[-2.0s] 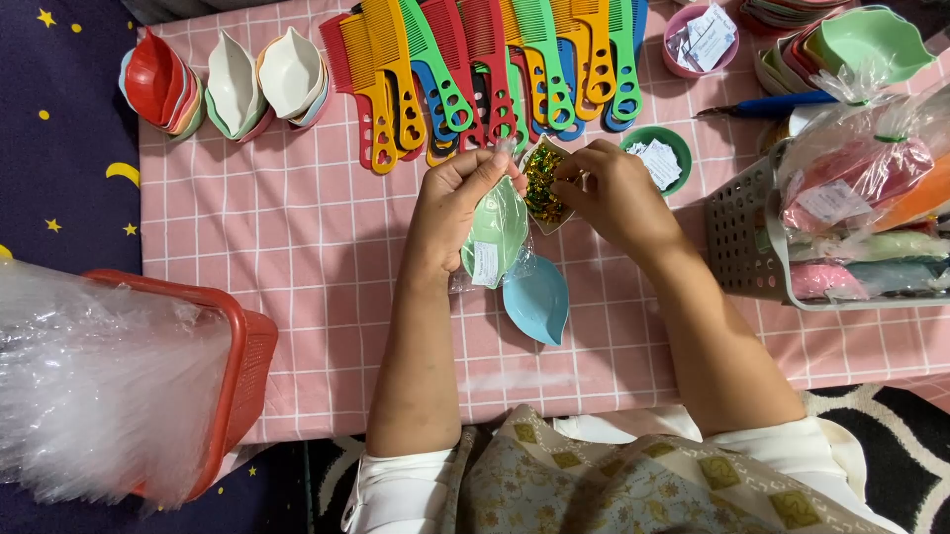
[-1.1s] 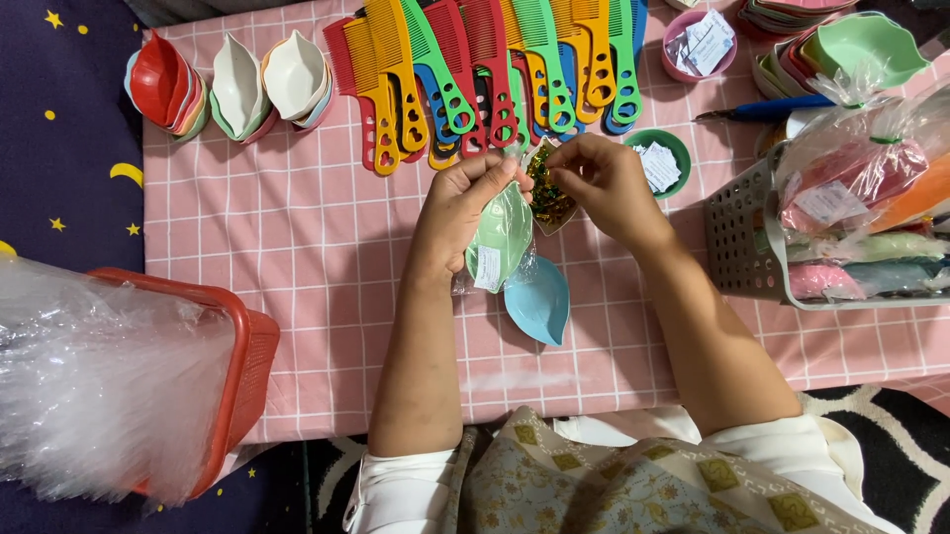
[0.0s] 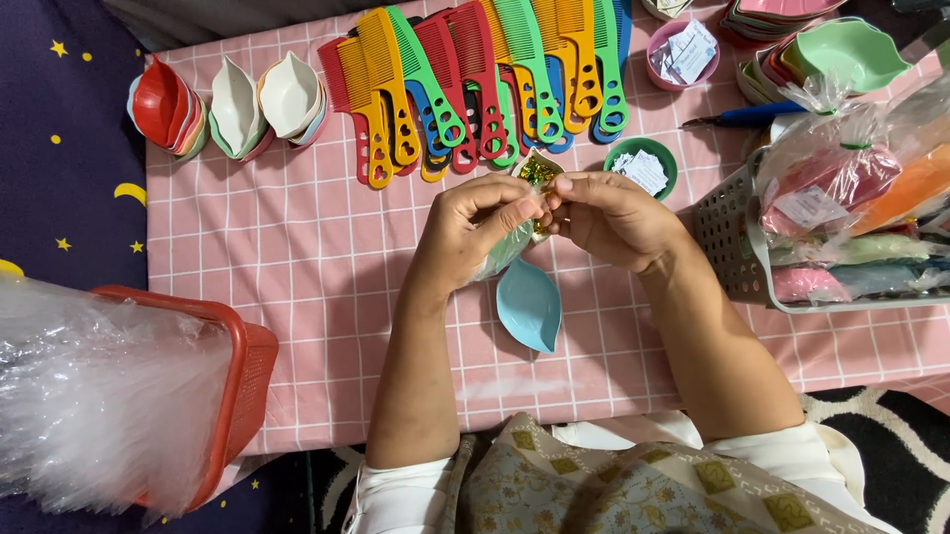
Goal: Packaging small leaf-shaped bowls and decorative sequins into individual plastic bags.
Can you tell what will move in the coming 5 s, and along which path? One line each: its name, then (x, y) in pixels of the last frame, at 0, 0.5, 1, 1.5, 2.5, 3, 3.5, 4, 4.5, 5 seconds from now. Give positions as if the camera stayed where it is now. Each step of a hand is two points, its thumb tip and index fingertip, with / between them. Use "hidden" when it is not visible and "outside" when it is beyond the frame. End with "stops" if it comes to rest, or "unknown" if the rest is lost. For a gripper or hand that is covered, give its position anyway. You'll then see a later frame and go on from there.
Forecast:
green leaf bowl in clear bag: (506, 246) (487, 212) (514, 240) (528, 233) (539, 228) (553, 222) (569, 260) (563, 255) (567, 256) (574, 259)
gold twist tie: (546, 187) (553, 212) (529, 205) (535, 205) (549, 202) (557, 199) (567, 206) (556, 205) (537, 206) (539, 214)
left hand: (535, 201)/(541, 209) (513, 187)/(514, 199) (528, 188)/(535, 203) (528, 202)/(540, 192) (531, 202)/(551, 193) (547, 207)/(556, 200) (558, 205)/(567, 207) (549, 196)/(545, 185) (534, 186)/(528, 181) (544, 200)/(538, 194)
right hand: (557, 184)/(553, 207) (528, 195)/(543, 198) (531, 213)/(539, 212) (537, 204)/(535, 202) (554, 207)/(558, 209) (568, 202)/(564, 203) (570, 200)/(567, 201) (564, 213)/(551, 199) (538, 226)/(536, 205) (543, 229)/(536, 212)

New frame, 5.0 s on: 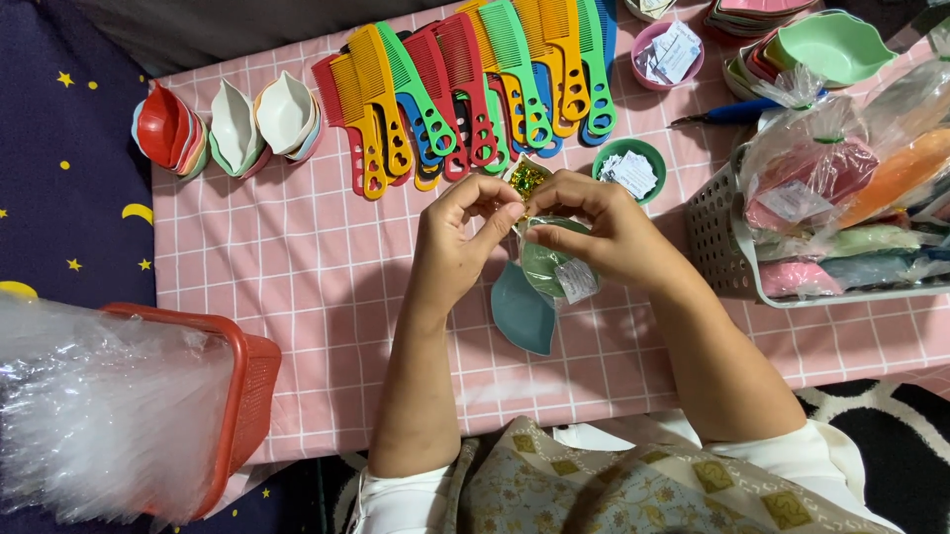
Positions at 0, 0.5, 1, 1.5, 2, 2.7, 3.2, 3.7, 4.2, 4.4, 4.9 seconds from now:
green leaf bowl in clear bag: (558, 263) (562, 263) (548, 243) (558, 255) (559, 258) (559, 261) (561, 279) (889, 289) (949, 236) (864, 237) (831, 245)
left hand: (525, 205)/(521, 200) (522, 195)/(521, 195) (531, 198)/(508, 209) (507, 200)/(508, 194) (516, 201)/(518, 200) (511, 188)/(514, 191) (516, 200)/(518, 199) (456, 178)/(477, 177) (458, 181)/(480, 182) stops
right hand: (527, 234)/(520, 218) (531, 230)/(524, 215) (529, 213)/(529, 198) (531, 218)/(528, 203) (529, 226)/(522, 208) (523, 221)/(520, 197) (521, 229)/(522, 237) outside outside (949, 218)/outside (894, 185)/(905, 192)

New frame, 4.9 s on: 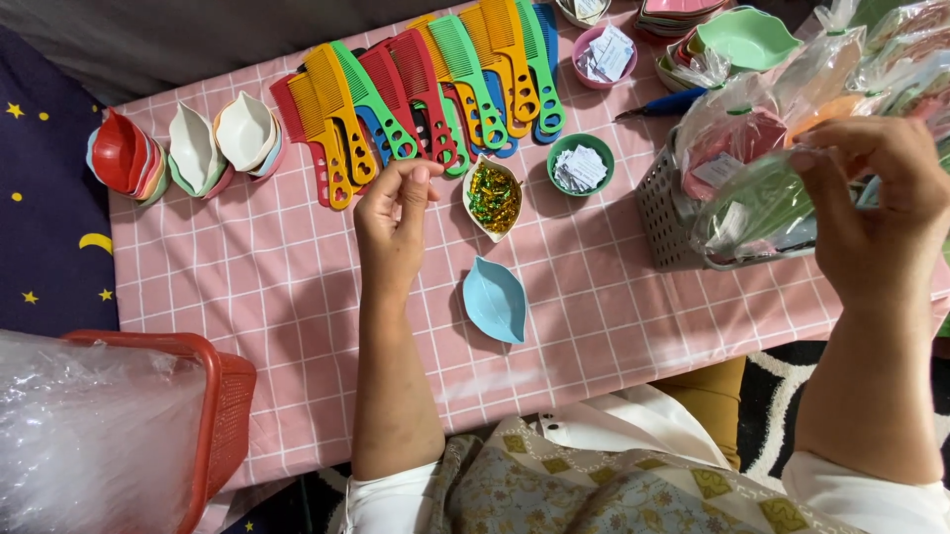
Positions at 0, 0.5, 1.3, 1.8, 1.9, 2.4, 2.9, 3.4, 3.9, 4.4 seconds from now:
left hand: (421, 171)/(443, 175) (425, 172)/(445, 174) (423, 171)/(444, 174) (418, 170)/(438, 175) (417, 171)/(436, 175) (413, 217)/(417, 193) (186, 468)/(107, 516) (161, 485)/(127, 500) (114, 480)/(111, 505) outside
right hand: (800, 146)/(809, 150) (695, 235)/(806, 151) (688, 226)/(787, 149) (688, 220)/(795, 141) (698, 218)/(823, 137) (550, 239)/(553, 232) (548, 239)/(549, 230) (505, 268)/(517, 265) (505, 270)/(508, 267) (512, 266)/(518, 266)

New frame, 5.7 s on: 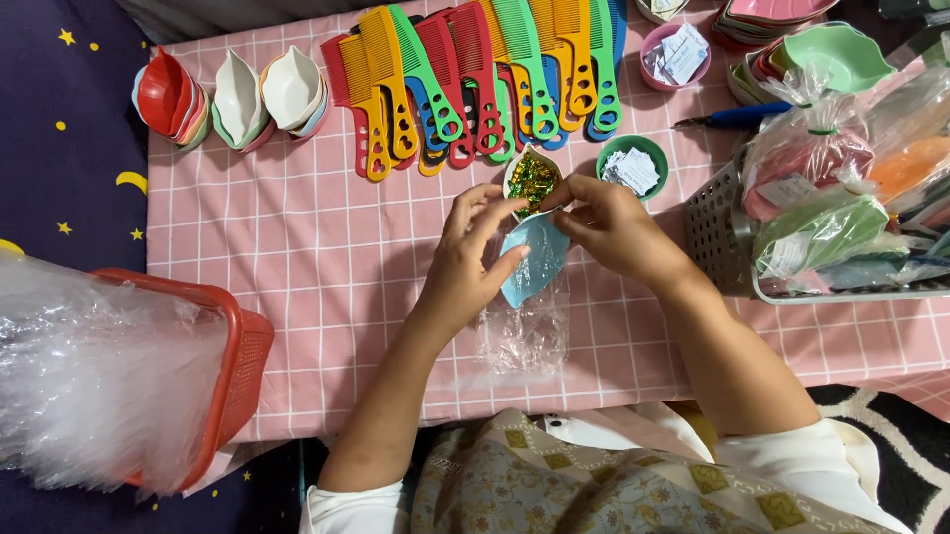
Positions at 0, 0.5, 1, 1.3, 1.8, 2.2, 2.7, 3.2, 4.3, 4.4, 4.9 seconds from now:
blue leaf bowl: (533, 258) (516, 239) (504, 228) (508, 230) (518, 230) (523, 232) (511, 237) (505, 272) (499, 261) stops
clear plastic bag: (524, 309) (503, 282) (493, 271) (496, 273) (507, 271) (510, 273) (507, 272) (511, 276) (500, 241) stops
white paper label: hidden hidden hidden hidden (581, 171) (536, 205) (513, 235) (510, 273) (494, 258) stops
left hand: (526, 249)/(518, 208) (504, 240)/(511, 238) (493, 227)/(501, 227) (492, 228)/(500, 228) (493, 222)/(506, 228) (498, 223)/(512, 232) (494, 217)/(510, 225) (496, 223)/(512, 229) (461, 214)/(490, 199) stops
right hand: (558, 216)/(547, 207) (560, 192)/(557, 183) (636, 183)/(647, 167) (626, 185)/(634, 159) (595, 179)/(589, 146) (553, 196)/(547, 188) (541, 210)/(541, 205) (536, 208)/(535, 211) (535, 213)/(525, 220) (540, 202)/(524, 213) (540, 218)/(542, 213)

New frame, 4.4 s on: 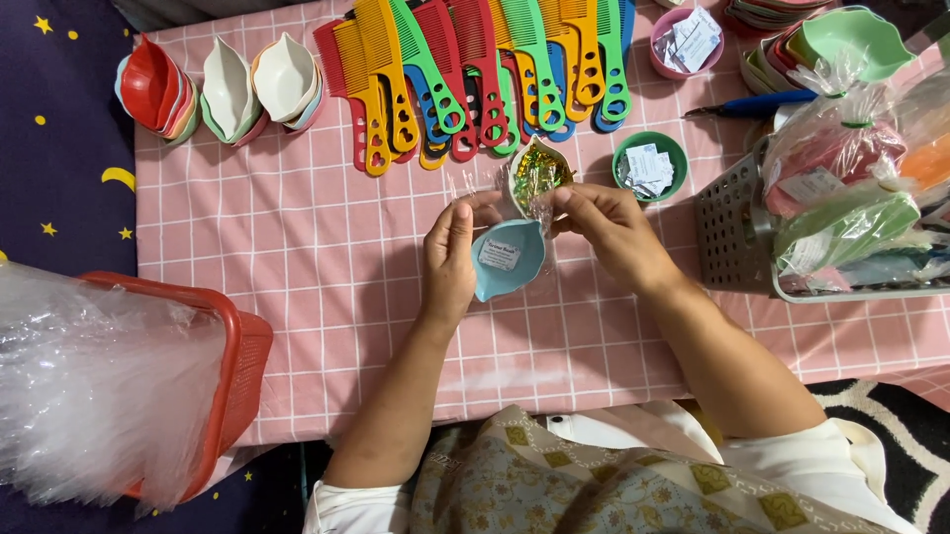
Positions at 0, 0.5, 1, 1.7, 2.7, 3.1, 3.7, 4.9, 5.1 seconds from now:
blue leaf bowl: (508, 258) (512, 260) (541, 254) (546, 272) (568, 252) (568, 258) (563, 261) (556, 271) (557, 271)
clear plastic bag: (506, 234) (509, 236) (535, 236) (542, 258) (564, 240) (564, 247) (560, 249) (555, 259) (556, 259)
white paper label: (500, 255) (501, 257) (529, 251) (533, 269) (553, 250) (558, 256) hidden (551, 265) (553, 265)
left hand: (462, 208)/(494, 193) (465, 211)/(498, 199) (490, 217)/(495, 207) (513, 230)/(514, 224) (539, 207)/(537, 209) (540, 212)/(539, 218) (536, 221)/(533, 225) (533, 212)/(533, 230) (536, 213)/(538, 231)
right hand: (551, 197)/(533, 209) (550, 213)/(551, 208) (568, 195)/(568, 191) (533, 234)/(534, 208) (561, 206)/(566, 178) (552, 202)/(547, 194) (553, 203)/(549, 195) (553, 212)/(552, 210) (550, 214)/(545, 218)

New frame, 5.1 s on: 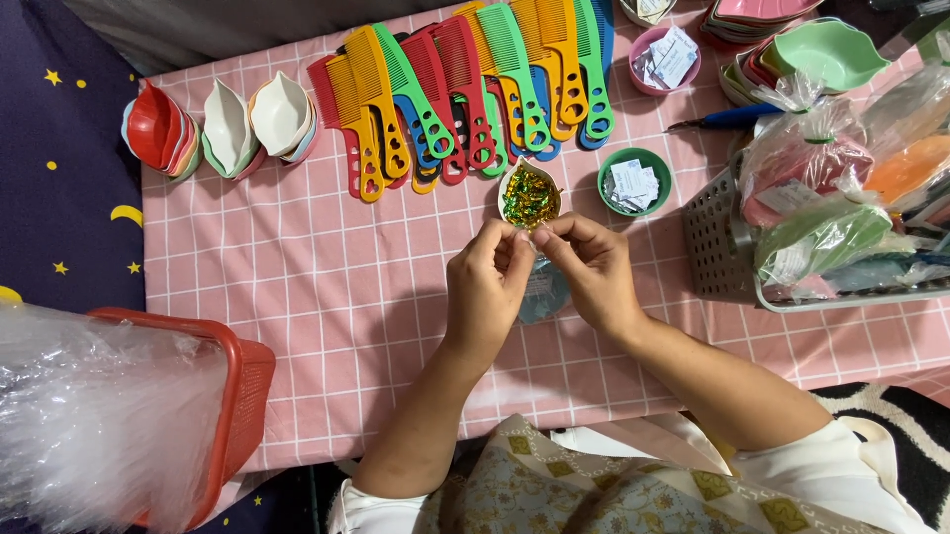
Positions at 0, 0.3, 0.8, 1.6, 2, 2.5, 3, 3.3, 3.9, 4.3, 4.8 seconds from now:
blue leaf bowl: (543, 289) (544, 288) (543, 288) (545, 283) (557, 269) (536, 287) (499, 255) (512, 259) (461, 243) stops
clear plastic bag: (542, 277) (542, 278) (542, 277) (543, 276) (554, 265) (534, 284) (498, 250) (508, 255) (471, 240) stops
white paper label: (539, 283) (539, 284) (539, 283) hidden hidden hidden (507, 282) (518, 288) (471, 266) (468, 270) (466, 272)
left hand: (519, 233)/(522, 251) (520, 233)/(526, 249) (514, 232)/(520, 249) (514, 230)/(523, 249) (523, 232)/(538, 236) (547, 244)/(571, 244) (468, 206)/(490, 211) (473, 210)/(496, 214) (412, 194)/(436, 193) (421, 193)/(441, 193) (423, 194)/(442, 193)
right hand: (533, 234)/(529, 238) (534, 231)/(528, 238) (535, 236)/(535, 231) (533, 237)/(528, 235) (535, 238)/(541, 229) (549, 242)/(546, 231) (531, 245)/(527, 202) (531, 238)/(522, 196) (563, 198)/(557, 185) (535, 228)/(532, 221) (524, 223)/(522, 214)

